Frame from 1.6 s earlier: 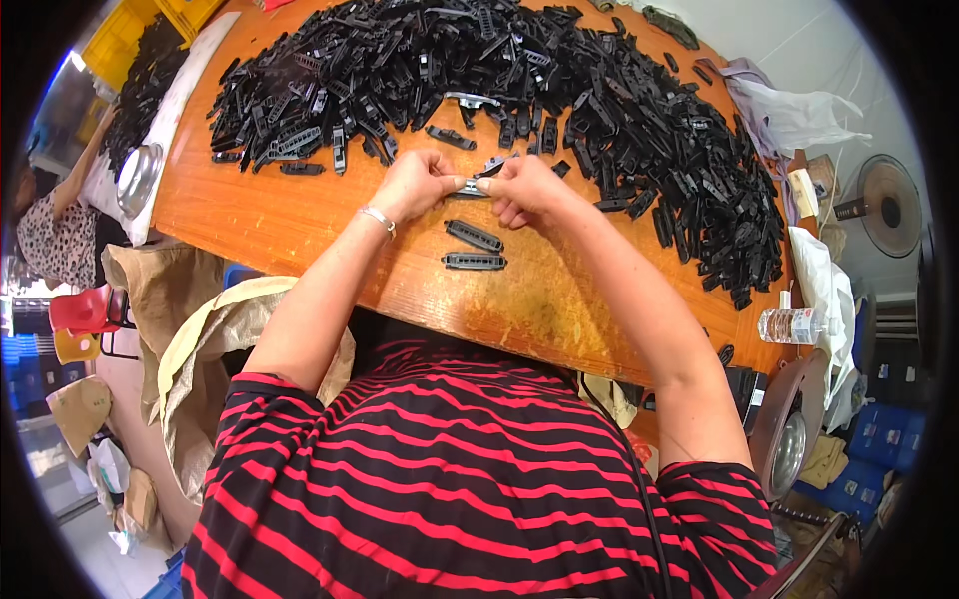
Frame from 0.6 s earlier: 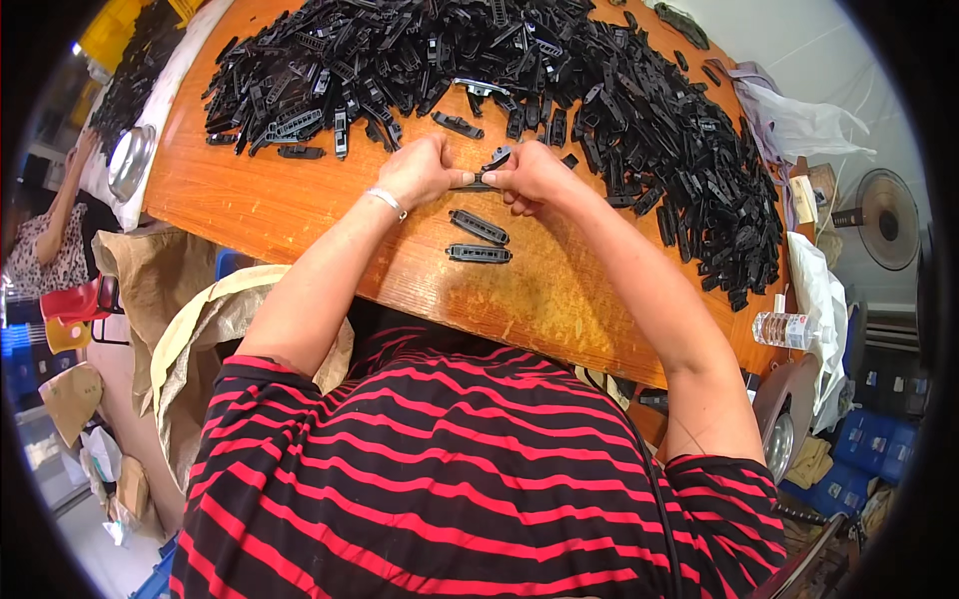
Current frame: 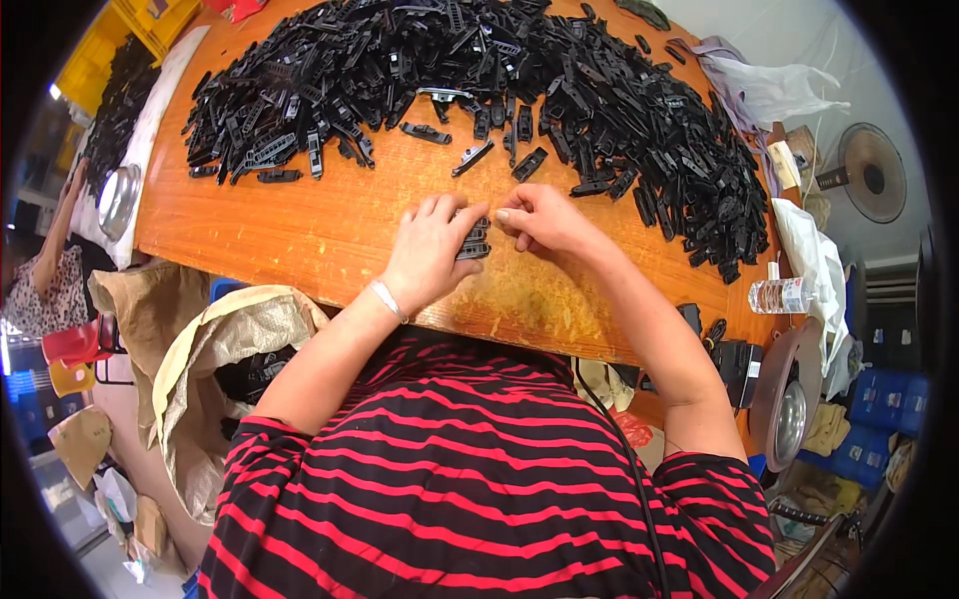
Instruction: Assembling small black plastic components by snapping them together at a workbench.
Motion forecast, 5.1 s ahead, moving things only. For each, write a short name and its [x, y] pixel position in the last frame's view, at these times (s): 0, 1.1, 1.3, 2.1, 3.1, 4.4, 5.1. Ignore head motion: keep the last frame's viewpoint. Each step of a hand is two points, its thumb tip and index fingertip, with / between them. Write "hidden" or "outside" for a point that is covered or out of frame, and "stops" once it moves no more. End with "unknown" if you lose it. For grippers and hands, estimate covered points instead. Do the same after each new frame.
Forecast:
black clip top with metal spring: [472, 157] [478, 157] [481, 165] [491, 195] [492, 185] [489, 188] [482, 191]
black plastic clip base: [529, 163] [485, 199] [491, 198] [491, 204] [486, 172] [488, 199] [482, 201]
left hand: [473, 269]/[480, 204] [461, 173]/[449, 162] [457, 178]/[444, 170] [475, 192]/[463, 192] [481, 209]/[458, 202] [478, 173]/[468, 176] [475, 185]/[456, 185]
right hand: [497, 215]/[504, 219] [491, 197]/[498, 188] [505, 170]/[514, 148] [502, 188]/[511, 193] [506, 184]/[511, 169] [505, 184]/[509, 189] [493, 188]/[509, 198]

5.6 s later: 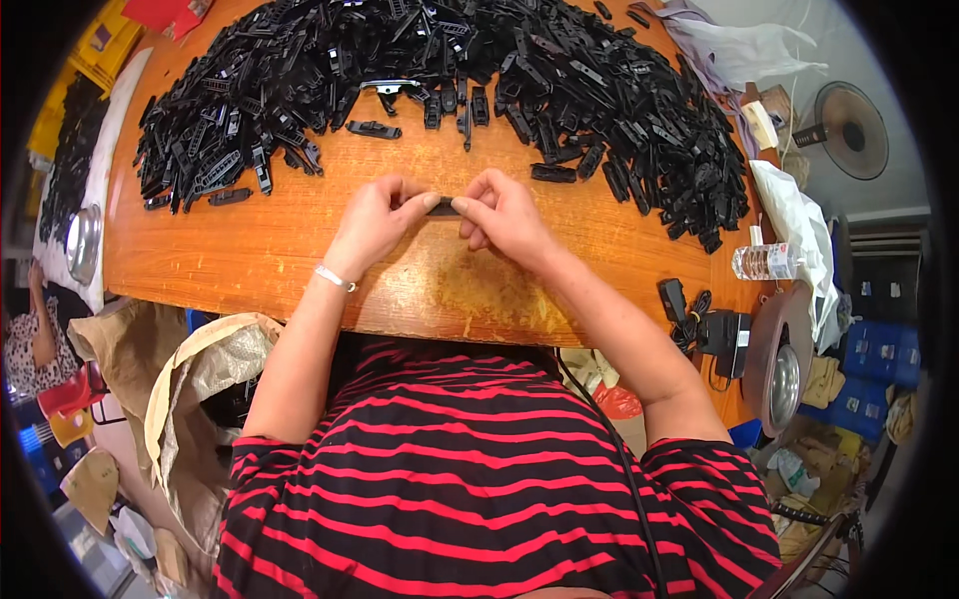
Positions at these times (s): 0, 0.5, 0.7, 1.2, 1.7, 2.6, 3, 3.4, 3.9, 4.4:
black clip top with metal spring: [444, 204] [456, 212] [453, 222] hidden hidden hidden hidden hidden hidden hidden
black plastic clip base: [444, 211] [456, 218] [454, 229] hidden hidden hidden hidden hidden hidden hidden
black plastic clip base: [553, 172] [553, 172] [553, 172] [555, 171] [442, 198] [435, 205] [434, 209] [435, 207] [317, 296] hidden
black slotted clip top: [373, 129] [373, 129] [373, 129] [373, 129] [374, 132] [436, 193] [435, 201] [436, 200] [316, 291] hidden
left hand: [434, 201]/[415, 199] [451, 227]/[441, 215] [445, 236]/[436, 222] [235, 397]/[229, 376] [362, 144]/[371, 121] [424, 183]/[417, 183] [425, 192]/[411, 194] [422, 198]/[402, 187] [302, 295]/[302, 284] [322, 251]/[314, 244]
right hand: [456, 196]/[466, 198] [465, 220]/[461, 210] [463, 228]/[460, 213] [565, 185]/[569, 177] [456, 207]/[459, 200] [452, 190]/[460, 190] [447, 197]/[462, 200] [445, 199]/[465, 199] [481, 191]/[491, 189] [508, 145]/[522, 133]

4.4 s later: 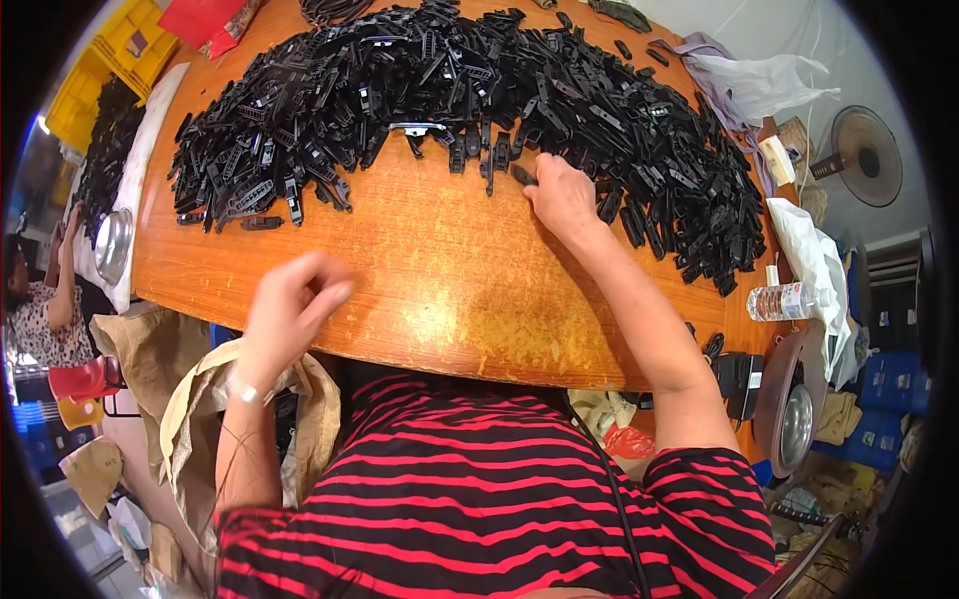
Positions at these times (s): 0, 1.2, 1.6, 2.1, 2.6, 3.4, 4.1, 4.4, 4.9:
black plastic clip base: [527, 178] [469, 246] [470, 247] [470, 251] [366, 315] hidden hidden hidden hidden
black slotted clip top: [489, 175] [476, 229] [469, 239] [469, 242] [366, 310] hidden hidden hidden hidden
black plastic clip base: hidden hidden [548, 210] [548, 210] [545, 203] [494, 231] [467, 258] stops
black clip top with metal spring: [418, 129] [418, 129] [418, 129] [418, 129] [418, 129] [410, 121] [439, 191] [467, 211] [471, 249]
left hand: [343, 288]/[336, 281] [454, 214]/[449, 202] [456, 230]/[446, 225] [451, 236]/[435, 235] [340, 312]/[327, 314] [433, 153]/[437, 130] [415, 207]/[417, 202] [434, 219]/[433, 209] [458, 235]/[453, 230]
right hand: [525, 186]/[539, 175] [493, 213]/[496, 223] [480, 228]/[491, 236] [477, 232]/[498, 236] [513, 237]/[533, 232] [500, 242]/[507, 232] [475, 263]/[479, 251] [481, 212]/[483, 194] [483, 245]/[494, 251]

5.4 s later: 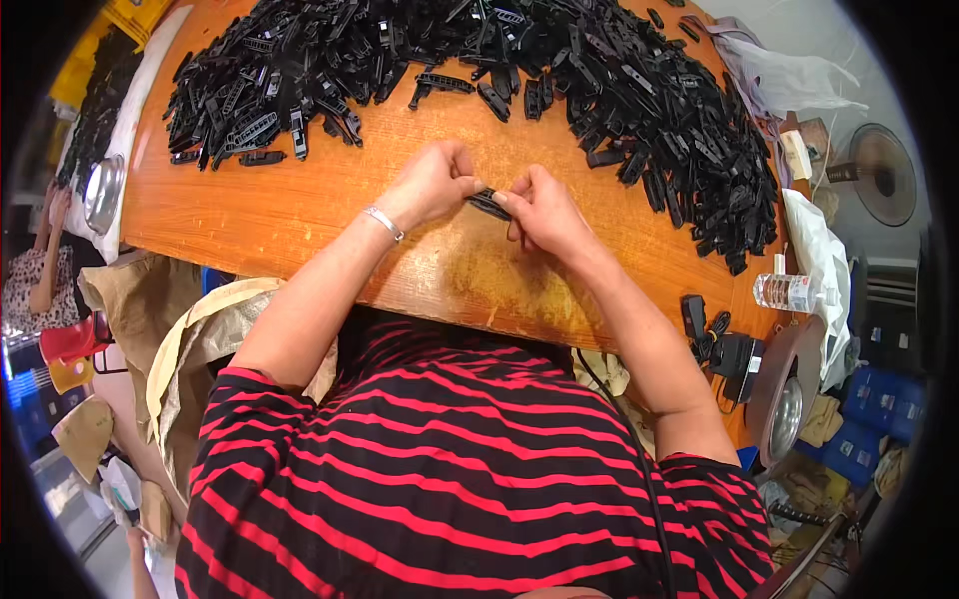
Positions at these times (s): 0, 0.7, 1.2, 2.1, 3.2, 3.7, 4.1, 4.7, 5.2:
black plastic clip base: [489, 207] [486, 197] [273, 330] hidden hidden hidden hidden hidden hidden
black clip top with metal spring: [490, 199] [486, 190] [273, 324] hidden hidden hidden hidden hidden hidden
black plastic clip base: [605, 157] [605, 157] [607, 158] [515, 164] [463, 215] [461, 213] [462, 215] hidden hidden
black slotted clip top: [445, 82] [445, 82] [445, 82] hidden [470, 205] [462, 206] [462, 207] hidden hidden
black plastic clip base: hidden hidden hidden hidden [568, 169] [568, 169] [568, 169] [561, 165] [532, 180]
left hand: [477, 184]/[461, 179] [473, 178]/[458, 174] [253, 320]/[249, 313] [436, 98]/[440, 76] [458, 189]/[453, 179] [445, 195]/[431, 194] [445, 192]/[427, 192] [235, 359]/[228, 357] [321, 242]/[300, 241]
right hand: [497, 194]/[515, 198] [485, 193]/[515, 213] [614, 175]/[623, 164] [520, 178]/[528, 163] [485, 199]/[493, 207] [474, 205]/[489, 209] [471, 203]/[491, 205] [565, 162]/[572, 155] [527, 187]/[545, 175]

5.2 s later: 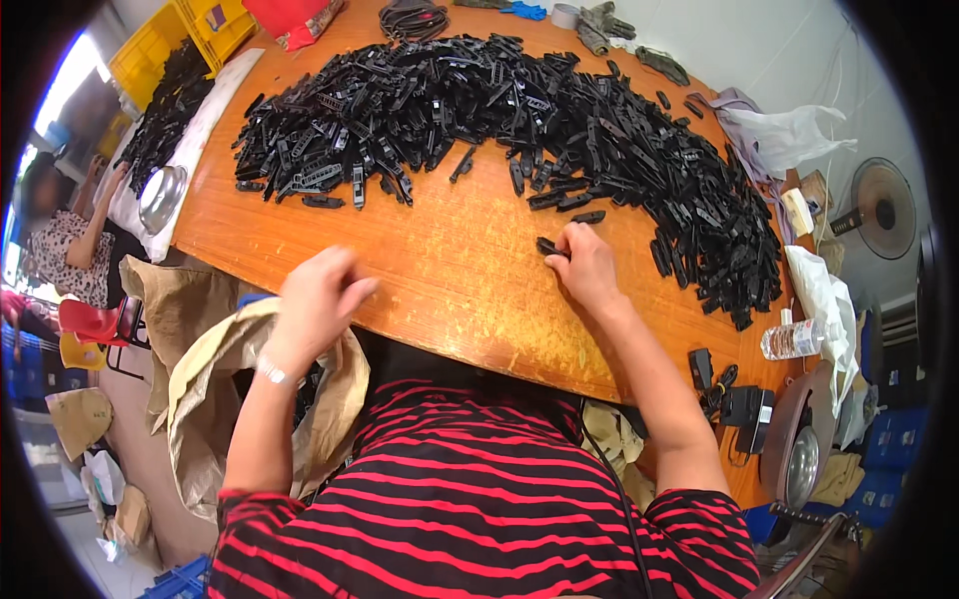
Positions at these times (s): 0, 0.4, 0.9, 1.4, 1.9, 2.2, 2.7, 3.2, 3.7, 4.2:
black plastic clip base: [553, 249] [504, 257] [502, 245] [502, 258] [505, 261] [504, 261] [506, 255] [507, 248] [353, 328] hidden
black slotted clip top: [463, 163] [466, 161] [487, 202] [508, 237] [506, 251] [506, 253] [508, 248] [509, 242] [361, 319] hidden
black plastic clip base: [587, 217] [587, 217] [587, 217] [587, 217] [587, 217] [587, 217] [587, 217] [587, 217] [587, 217] [564, 240]
left hand: [367, 281]/[348, 277] [466, 174]/[455, 160] [502, 209]/[482, 194] [493, 225]/[489, 220] [492, 242]/[483, 240] [491, 245]/[477, 245] [497, 235]/[479, 235] [497, 235]/[475, 224] [344, 315]/[344, 314] [408, 251]/[416, 232]
right hand: [549, 256]/[565, 245] [509, 266]/[514, 261] [491, 245]/[508, 221] [525, 244]/[521, 246] [520, 252]/[524, 256] [517, 252]/[526, 257] [518, 248]/[530, 253] [520, 247]/[530, 250] [560, 243]/[563, 238] [566, 250]/[577, 244]

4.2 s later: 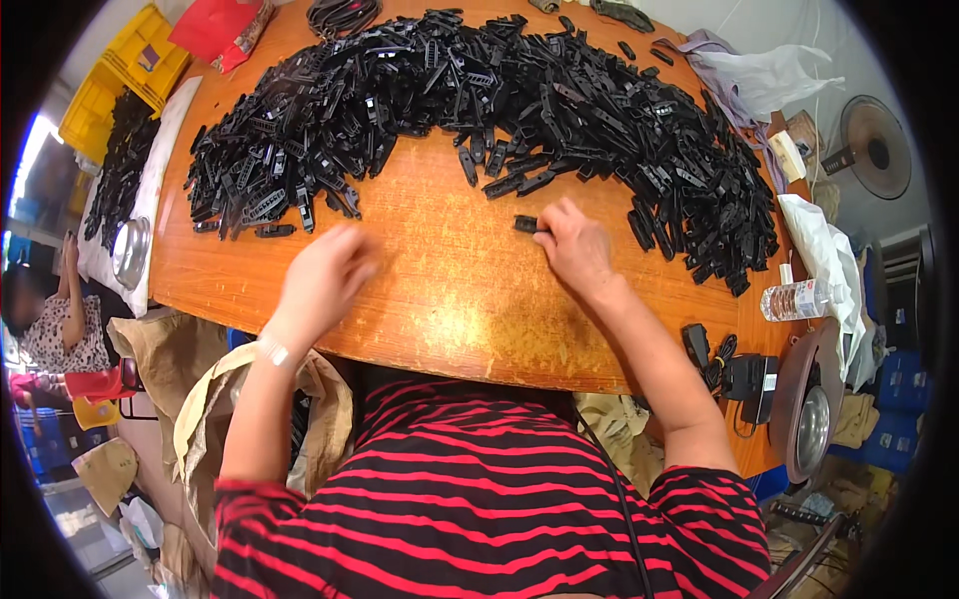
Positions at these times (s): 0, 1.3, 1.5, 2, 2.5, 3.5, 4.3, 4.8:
black plastic clip base: [532, 225] [514, 240] [515, 238] [515, 239] [517, 238] [467, 280] stops
black slotted clip top: hidden hidden hidden hidden hidden [435, 253] [473, 270] [472, 278]
left hand: [366, 269]/[369, 247] [468, 135]/[471, 111] [455, 146]/[456, 125] [481, 178]/[477, 165] [502, 182]/[498, 177] [416, 237]/[419, 221] [459, 260]/[451, 260] [460, 273]/[442, 273]
right hand: [538, 233]/[548, 226] [522, 252]/[531, 246] [523, 250]/[532, 244] [523, 250]/[531, 244] [525, 249]/[533, 242] [475, 288]/[478, 272] [487, 264]/[495, 268] [481, 275]/[498, 275]

